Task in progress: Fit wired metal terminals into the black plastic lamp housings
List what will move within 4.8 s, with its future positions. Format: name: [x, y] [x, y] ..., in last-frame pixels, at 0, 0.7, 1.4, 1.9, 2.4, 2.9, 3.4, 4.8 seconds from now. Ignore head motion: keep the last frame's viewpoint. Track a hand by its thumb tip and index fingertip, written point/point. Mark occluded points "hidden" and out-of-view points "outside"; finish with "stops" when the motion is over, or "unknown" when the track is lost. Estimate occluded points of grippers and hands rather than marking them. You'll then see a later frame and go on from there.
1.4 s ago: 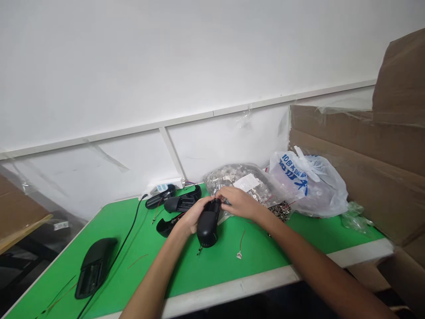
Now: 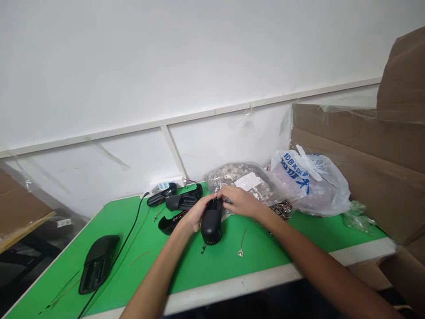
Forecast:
black plastic lamp housing: [212, 221] [211, 223] [226, 203] [215, 187] [218, 187] [221, 191] [221, 191] [222, 187]
left hand: [218, 195]/[220, 200] [221, 197]/[219, 201] [211, 191]/[216, 193] [212, 188]/[204, 179] [219, 194]/[212, 182] [220, 199]/[216, 190] [219, 199]/[215, 191] [217, 199]/[212, 193]
right hand: [222, 202]/[218, 200] [221, 203]/[217, 203] [226, 194]/[219, 191] [217, 199]/[212, 185] [225, 191]/[214, 188] [222, 198]/[220, 194] [222, 199]/[220, 196] [236, 172]/[227, 176]

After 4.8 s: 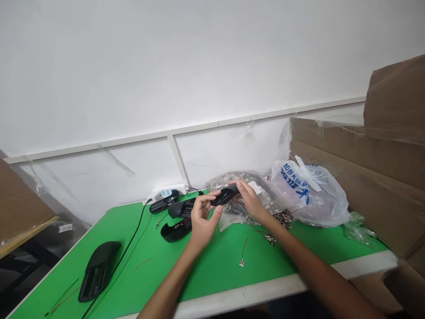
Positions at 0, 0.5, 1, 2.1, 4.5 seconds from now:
black plastic lamp housing: [224, 195] [229, 207] [231, 209] [218, 194] [232, 211]
left hand: [220, 206]/[215, 200] [223, 211]/[226, 195] [225, 213]/[228, 197] [210, 191]/[213, 195] [230, 217]/[231, 196]
right hand: [238, 181]/[229, 185] [232, 191]/[225, 196] [232, 194]/[227, 199] [226, 190]/[218, 197] [232, 195]/[228, 198]

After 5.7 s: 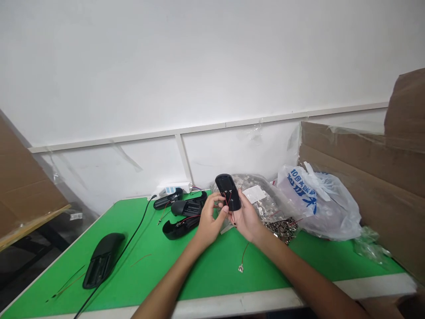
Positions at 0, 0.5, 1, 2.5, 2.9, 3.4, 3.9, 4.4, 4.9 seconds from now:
black plastic lamp housing: [228, 191] [226, 193] [222, 196] [218, 195] [219, 195] [220, 197] [223, 198] [225, 201] [227, 201]
left hand: [226, 207]/[225, 201] [229, 207]/[235, 202] [229, 204]/[231, 205] [222, 198]/[226, 205] [218, 197]/[224, 205] [216, 197]/[220, 209] [217, 198]/[218, 204] [217, 198]/[218, 203] [223, 200]/[221, 203]
right hand: [236, 187]/[225, 191] [234, 189]/[225, 192] [230, 194]/[226, 199] [227, 206]/[225, 201] [228, 203]/[226, 204] [229, 199]/[229, 201] stops

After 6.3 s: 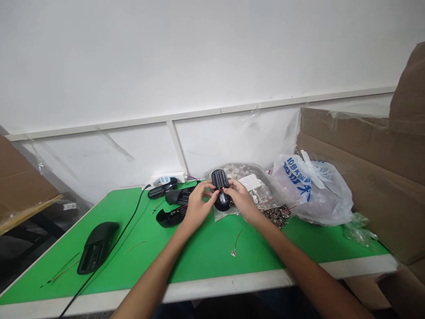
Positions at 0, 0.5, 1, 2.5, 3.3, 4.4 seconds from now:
black plastic lamp housing: [221, 190] [221, 189] [221, 190] [217, 193] [226, 194] [228, 223]
left hand: [217, 192]/[215, 189] [217, 192]/[216, 190] [217, 192]/[216, 190] [218, 193]/[210, 192] [228, 212]/[229, 201] [217, 247]/[222, 224]

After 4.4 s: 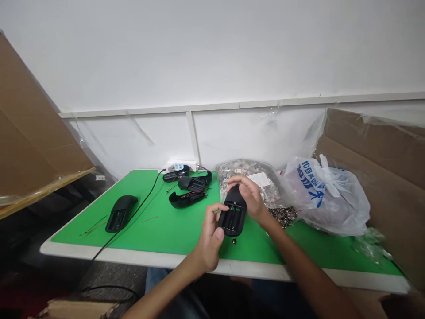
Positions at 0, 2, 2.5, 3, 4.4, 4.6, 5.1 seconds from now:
black plastic lamp housing: [186, 199] [186, 199] [186, 199] [186, 199] [236, 181] [238, 186] [238, 187]
right hand: [240, 184]/[227, 183] outside/[325, 303] [286, 218]/[285, 213] [277, 216]/[274, 209] [272, 212]/[268, 211] [269, 213]/[268, 212] [275, 212]/[274, 208]

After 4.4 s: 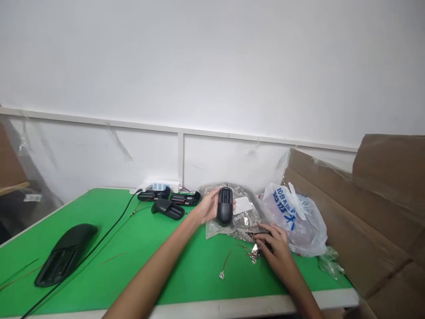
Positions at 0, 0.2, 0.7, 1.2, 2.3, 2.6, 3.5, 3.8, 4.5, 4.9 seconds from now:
left hand: [223, 185]/[232, 194] [223, 194]/[231, 202] [221, 200]/[218, 194] stops
right hand: [259, 238]/[254, 237] [256, 240]/[254, 239] [263, 238]/[260, 234] [266, 237]/[261, 234] [266, 241]/[261, 238] [266, 241]/[260, 238] [263, 251]/[255, 246] stops

